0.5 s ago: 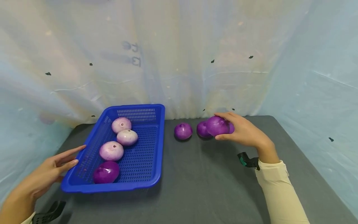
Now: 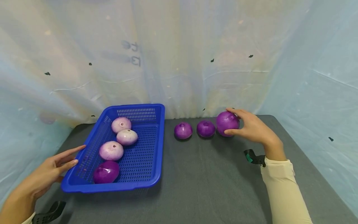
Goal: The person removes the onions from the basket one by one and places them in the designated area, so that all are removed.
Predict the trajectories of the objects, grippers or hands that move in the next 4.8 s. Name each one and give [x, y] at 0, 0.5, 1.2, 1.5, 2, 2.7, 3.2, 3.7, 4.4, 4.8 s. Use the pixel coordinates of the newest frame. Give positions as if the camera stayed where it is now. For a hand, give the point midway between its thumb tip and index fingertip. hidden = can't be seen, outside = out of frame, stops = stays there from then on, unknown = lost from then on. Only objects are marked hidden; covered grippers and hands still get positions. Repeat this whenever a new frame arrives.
purple onion: [228, 123] [238, 120] [245, 120] [247, 121] [247, 124] stops
right hand: [223, 121] [234, 118] [242, 119] [244, 120] [244, 123] [245, 125] [245, 125] [246, 125] [246, 119] [239, 114]

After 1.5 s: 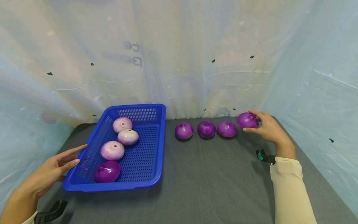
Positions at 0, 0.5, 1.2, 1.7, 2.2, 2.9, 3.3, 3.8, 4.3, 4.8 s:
right hand: [244, 120] [245, 124] [246, 125] [246, 125] [247, 125] [246, 120] [240, 115] [228, 115] [201, 122] [150, 136]

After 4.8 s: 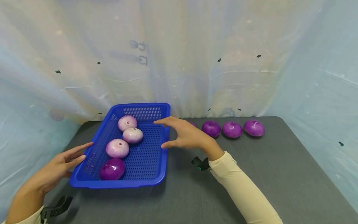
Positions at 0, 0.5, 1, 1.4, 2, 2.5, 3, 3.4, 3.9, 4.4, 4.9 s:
dark purple onion: [112, 169] [112, 169] [112, 169] [112, 169] [117, 170] [122, 169] [125, 170] [124, 168] [122, 160] [133, 159] [144, 160]
right hand: [155, 135] [127, 157] [114, 168] [114, 171] [117, 170] [119, 171] [121, 172] [119, 169] [118, 160] [130, 159] [141, 161]

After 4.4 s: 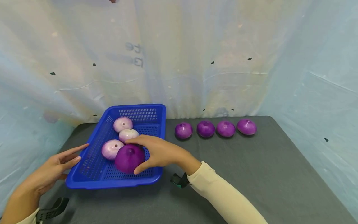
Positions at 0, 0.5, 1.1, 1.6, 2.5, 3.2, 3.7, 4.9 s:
dark purple onion: [130, 159] [141, 159] [148, 155] [161, 146] [184, 141] [186, 145] [186, 149] [186, 150]
right hand: [127, 158] [137, 160] [144, 155] [158, 146] [181, 140] [183, 145] [183, 149] [183, 150]

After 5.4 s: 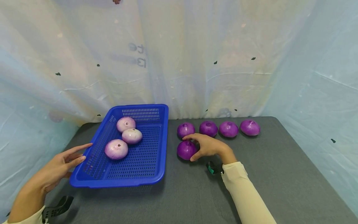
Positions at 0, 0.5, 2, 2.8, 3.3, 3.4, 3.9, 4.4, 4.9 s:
purple onion with a pale base: [116, 149] [116, 149] [116, 149] [116, 149] [115, 150] [114, 154] [111, 163] [113, 163] [116, 159]
right hand: [184, 150] [186, 146] [128, 152] [107, 148] [108, 154] [109, 155] [103, 165] [105, 166] [112, 159]

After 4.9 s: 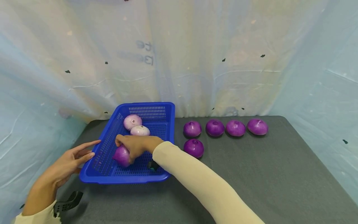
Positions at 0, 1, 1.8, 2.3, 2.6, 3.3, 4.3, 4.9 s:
purple onion with a pale base: [123, 156] [128, 156] [128, 151] [143, 147] [159, 146] [188, 147] [217, 136] [220, 142]
right hand: [120, 156] [123, 156] [122, 152] [137, 149] [153, 147] [182, 148] [211, 138] [215, 143]

